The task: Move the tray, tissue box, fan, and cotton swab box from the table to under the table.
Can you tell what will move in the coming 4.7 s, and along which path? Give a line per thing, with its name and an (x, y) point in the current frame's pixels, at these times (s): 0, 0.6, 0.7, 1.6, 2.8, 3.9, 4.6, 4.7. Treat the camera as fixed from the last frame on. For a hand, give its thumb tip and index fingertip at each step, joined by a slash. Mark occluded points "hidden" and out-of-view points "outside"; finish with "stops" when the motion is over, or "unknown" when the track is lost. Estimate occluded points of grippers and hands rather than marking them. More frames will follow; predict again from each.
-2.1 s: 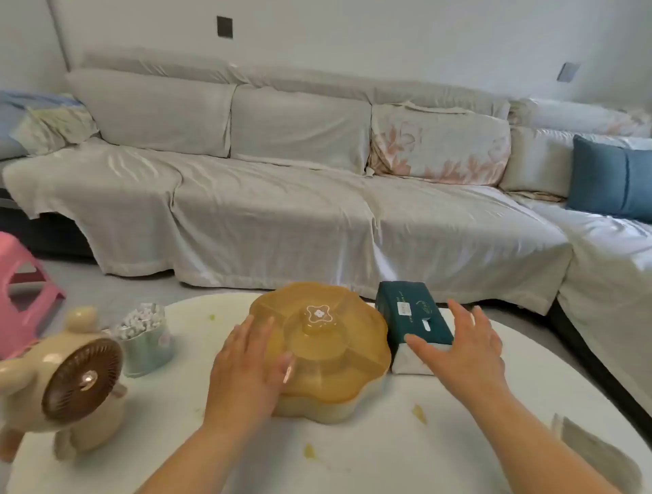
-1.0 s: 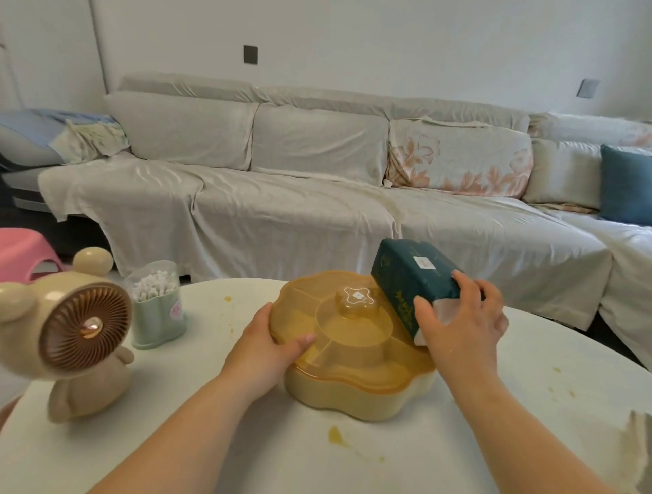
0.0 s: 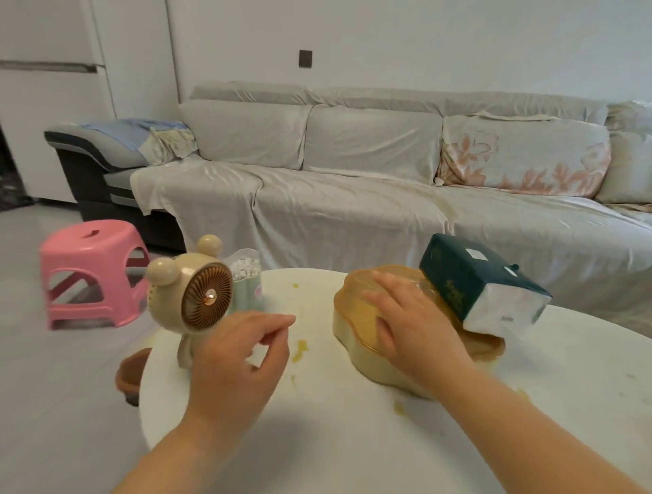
flower-shaped tray with amber lid: (413, 328) (413, 328) (413, 328) (413, 328) (413, 328) (413, 328) (418, 344) (423, 347)
beige bear-shaped fan: (192, 298) (188, 294) (177, 288) (172, 287) (361, 270) (355, 275) (362, 276) (364, 275)
mint green cotton swab box: (244, 280) (244, 280) (244, 280) (266, 292) (409, 268) (417, 285) stops
left hand: (287, 321)/(296, 315) (219, 319)/(165, 281) (210, 308)/(157, 288) (198, 307)/(155, 287) (370, 263)/(355, 277) (361, 269)/(348, 281) (367, 274)/(357, 290) (368, 273)/(358, 287)
right hand: (369, 312)/(357, 280) (297, 306)/(305, 273) (270, 301)/(288, 267) (241, 300)/(273, 269) (384, 261)/(433, 217) (514, 270)/(524, 283) (496, 287)/(487, 306) (502, 288)/(490, 306)

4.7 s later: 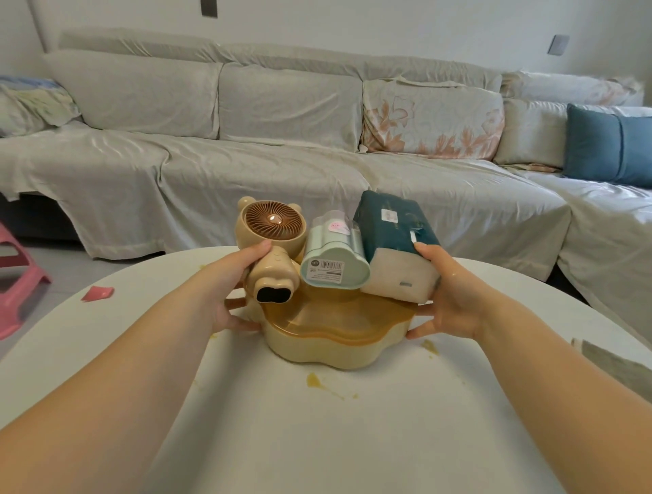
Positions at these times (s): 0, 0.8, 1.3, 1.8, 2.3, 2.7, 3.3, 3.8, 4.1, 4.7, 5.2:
flower-shaped tray with amber lid: (334, 316) outside hidden hidden hidden outside outside outside outside outside outside
dark green tissue pack: (397, 245) (467, 348) hidden hidden hidden outside outside outside (391, 489) (387, 480) outside
beige bear-shaped fan: (272, 247) hidden hidden hidden hidden hidden outside outside outside outside outside
mint green cotton swab box: (333, 252) (316, 353) hidden hidden hidden outside outside outside (339, 484) (335, 479) outside
left hand: (276, 244)/(268, 261) (184, 320)/(200, 319) unknown
right hand: (410, 246)/(401, 265) (521, 364)/(460, 346) unknown

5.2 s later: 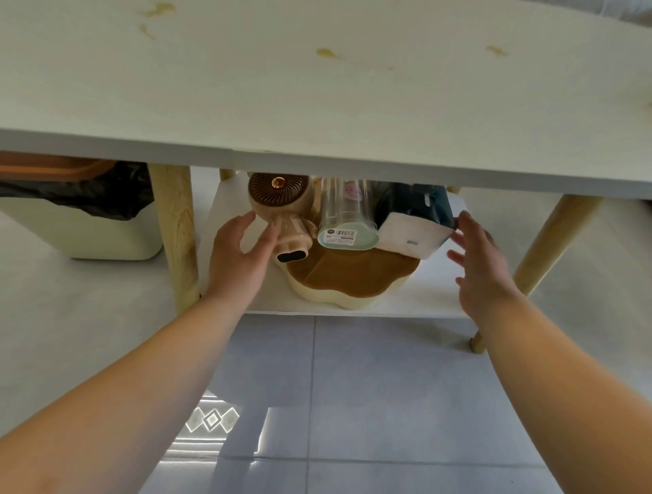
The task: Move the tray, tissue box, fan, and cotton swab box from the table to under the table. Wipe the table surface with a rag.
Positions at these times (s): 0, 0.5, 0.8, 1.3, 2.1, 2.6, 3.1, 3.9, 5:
folded gray rag: outside outside outside outside outside outside outside (582, 39) outside
left hand: (271, 220)/(251, 203) (446, 306)/(452, 301) (560, 7)/(568, 18) outside (401, 9)/outside (404, 4)/outside (406, 16)/outside (413, 15)/outside (569, 78)/(561, 59)

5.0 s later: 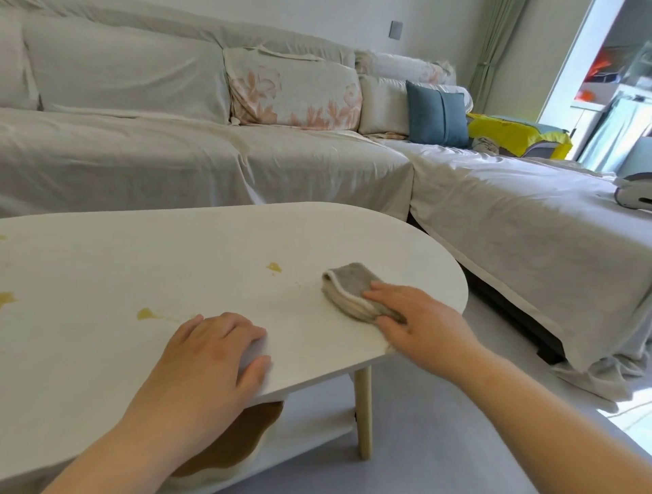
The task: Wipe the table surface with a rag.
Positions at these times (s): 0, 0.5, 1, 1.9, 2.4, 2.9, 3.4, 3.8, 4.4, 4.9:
folded gray rag: (354, 291) (354, 245) (319, 233) (318, 206) (265, 209) (212, 229) (202, 279) (248, 262) (217, 327) (224, 328)
left hand: (272, 333)/(278, 308) (276, 319)/(275, 297) (274, 329)/(267, 332) (131, 314)/(133, 322) (138, 350)/(133, 345) (135, 346)/(136, 345) (132, 348)/(137, 356) (123, 349)/(129, 362) (133, 324)/(149, 306) (111, 355)/(131, 338)
right hand: (373, 311)/(354, 282) (371, 258)/(357, 242) (333, 248)/(320, 233) (306, 229)/(317, 209) (273, 226)/(262, 209) (237, 244)/(216, 227) (225, 296)/(201, 270) (258, 279)/(244, 257) (224, 351)/(214, 308) (230, 354)/(217, 307)

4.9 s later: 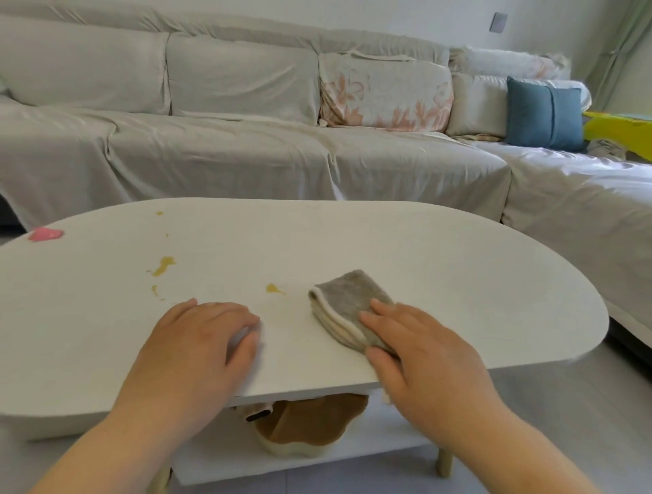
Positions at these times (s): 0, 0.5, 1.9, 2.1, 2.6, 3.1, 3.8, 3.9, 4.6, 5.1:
folded gray rag: (351, 309) (369, 264) (319, 198) (230, 210) (290, 218) (333, 231) (283, 280) (207, 325) (244, 309) (241, 262)
left hand: (260, 317)/(269, 305) (121, 328)/(131, 302) (127, 328)/(129, 327) (119, 319)/(133, 298) (135, 308)/(136, 279) (134, 305)/(134, 277) (132, 308)/(133, 284) (130, 308)/(131, 285) (109, 311)/(121, 299) (79, 299)/(85, 274)
right hand: (359, 333)/(344, 289) (373, 284)/(365, 260) (316, 220)/(324, 204) (247, 220)/(236, 207) (298, 240)/(289, 217) (343, 246)/(333, 232) (297, 298)/(282, 266) (227, 350)/(204, 305) (269, 323)/(250, 287) (261, 275)/(243, 253)

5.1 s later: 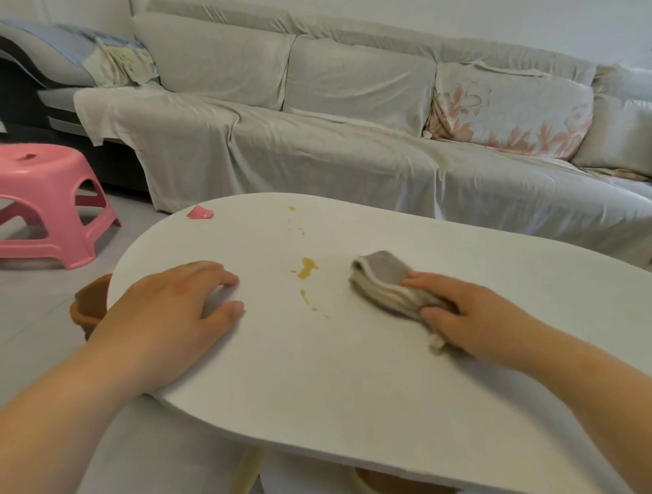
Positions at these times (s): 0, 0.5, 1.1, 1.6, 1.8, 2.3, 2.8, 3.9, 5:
folded gray rag: (390, 283) (362, 206) (310, 203) (329, 218) (261, 241) (329, 257) (352, 282) (218, 204) (159, 232)
left hand: (243, 292)/(243, 264) (213, 293)/(243, 251) (238, 281)/(243, 249) (234, 275)/(238, 246) (228, 274)/(234, 249) (220, 273)/(225, 260) (199, 270)/(217, 270) (113, 310)/(168, 272) (107, 311)/(164, 271)
right hand: (414, 305)/(392, 273) (363, 224)/(369, 210) (321, 217)/(310, 204) (340, 232)/(328, 215) (283, 258)/(263, 233) (350, 279)/(327, 248) (372, 306)/(348, 269) (219, 228)/(223, 204) (186, 251)/(165, 224)

